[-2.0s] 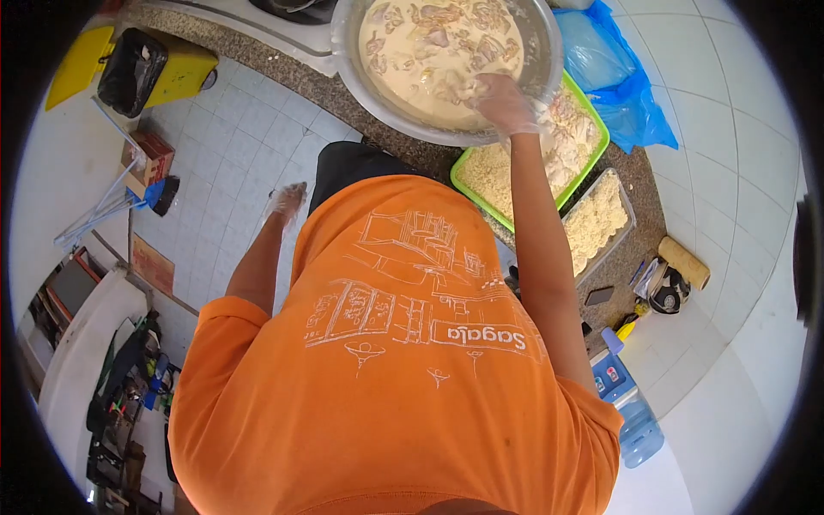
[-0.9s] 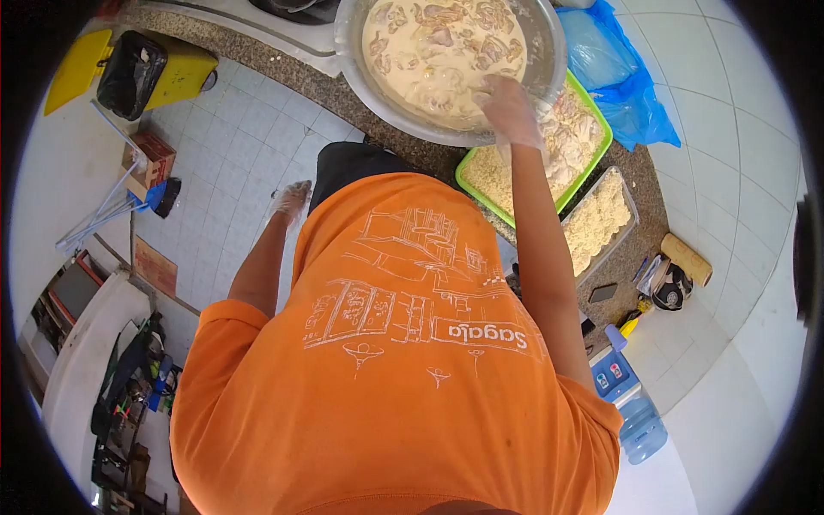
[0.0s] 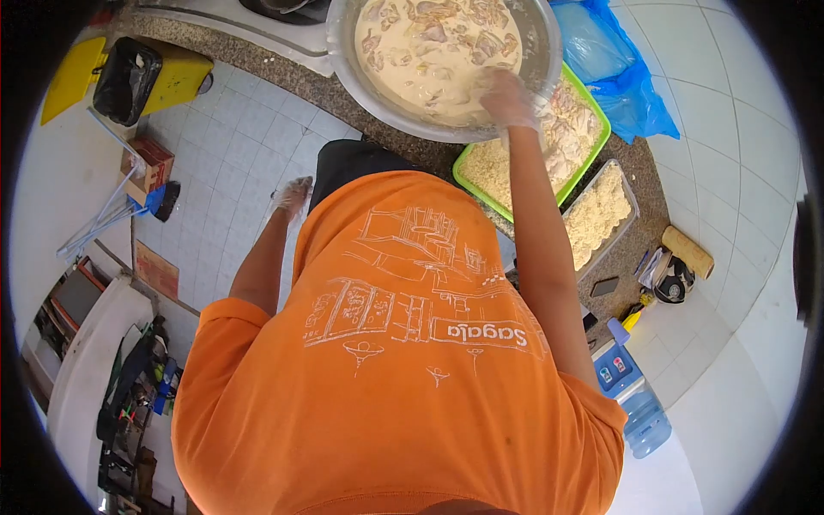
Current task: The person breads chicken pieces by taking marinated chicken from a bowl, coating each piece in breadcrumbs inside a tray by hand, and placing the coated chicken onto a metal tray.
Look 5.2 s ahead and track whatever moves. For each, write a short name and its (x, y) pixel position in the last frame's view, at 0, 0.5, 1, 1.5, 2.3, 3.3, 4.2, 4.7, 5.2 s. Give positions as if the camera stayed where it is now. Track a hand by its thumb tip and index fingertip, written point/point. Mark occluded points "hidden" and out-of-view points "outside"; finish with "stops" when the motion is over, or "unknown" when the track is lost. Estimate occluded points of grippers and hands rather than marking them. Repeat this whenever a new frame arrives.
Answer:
marinated chicken piece: (457, 90) (463, 95) (563, 170) (532, 150) (532, 154) (548, 171) stops
marinated chicken piece: hidden hidden hidden hidden hidden (439, 81) (443, 82) (452, 88) (513, 123)
left hand: (312, 182)/(312, 179) (312, 172)/(312, 175) (318, 164)/(315, 164) (311, 162)/(311, 166) (303, 165)/(304, 168) (293, 175)/(297, 179) (299, 169)/(303, 172) (306, 181)/(306, 183) (302, 173)/(302, 175)
right hand: (472, 92)/(479, 74) (489, 104)/(496, 86) (569, 175)/(571, 162) (538, 152)/(539, 141) (525, 154)/(525, 148) (438, 81)/(450, 65) (446, 87)/(455, 65) (441, 85)/(455, 66) (523, 123)/(536, 108)

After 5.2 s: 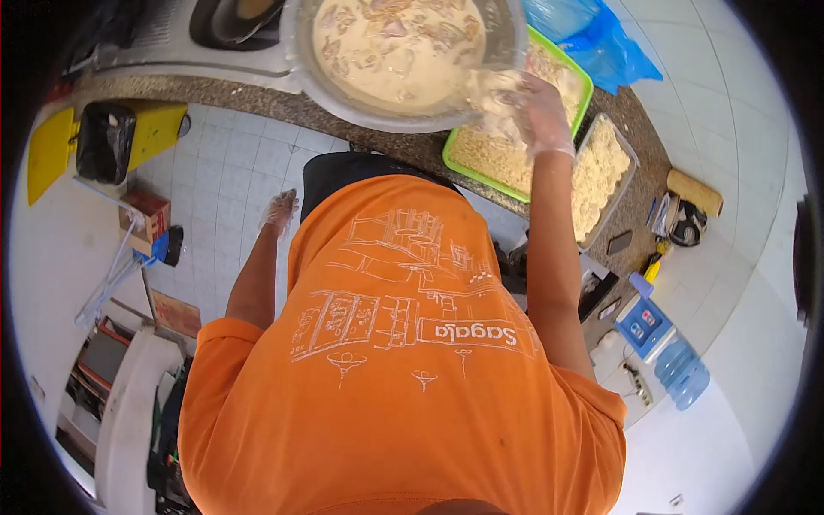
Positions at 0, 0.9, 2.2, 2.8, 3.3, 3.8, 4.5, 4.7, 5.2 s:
marinated chicken piece: (492, 98) hidden hidden (500, 123) stops
marinated chicken piece: hidden hidden (401, 53) (523, 107) (508, 158) (506, 160) (506, 162) (503, 163) (517, 167)
left hand: (296, 191)/(296, 194) (302, 173)/(302, 175) (281, 176)/(287, 181) (291, 178)/(294, 182) (358, 189)/(372, 180) (484, 154)/(485, 132) (477, 147)/(463, 136) (491, 154)/(479, 142) (506, 165)/(500, 143)
right hand: (501, 96)/(510, 78) (472, 66)/(479, 55) (397, 67)/(403, 55) (550, 113)/(549, 101) (542, 166)/(543, 154) (516, 169)/(533, 170) (535, 185)/(536, 172) (514, 175)/(525, 169) (536, 174)/(534, 162)

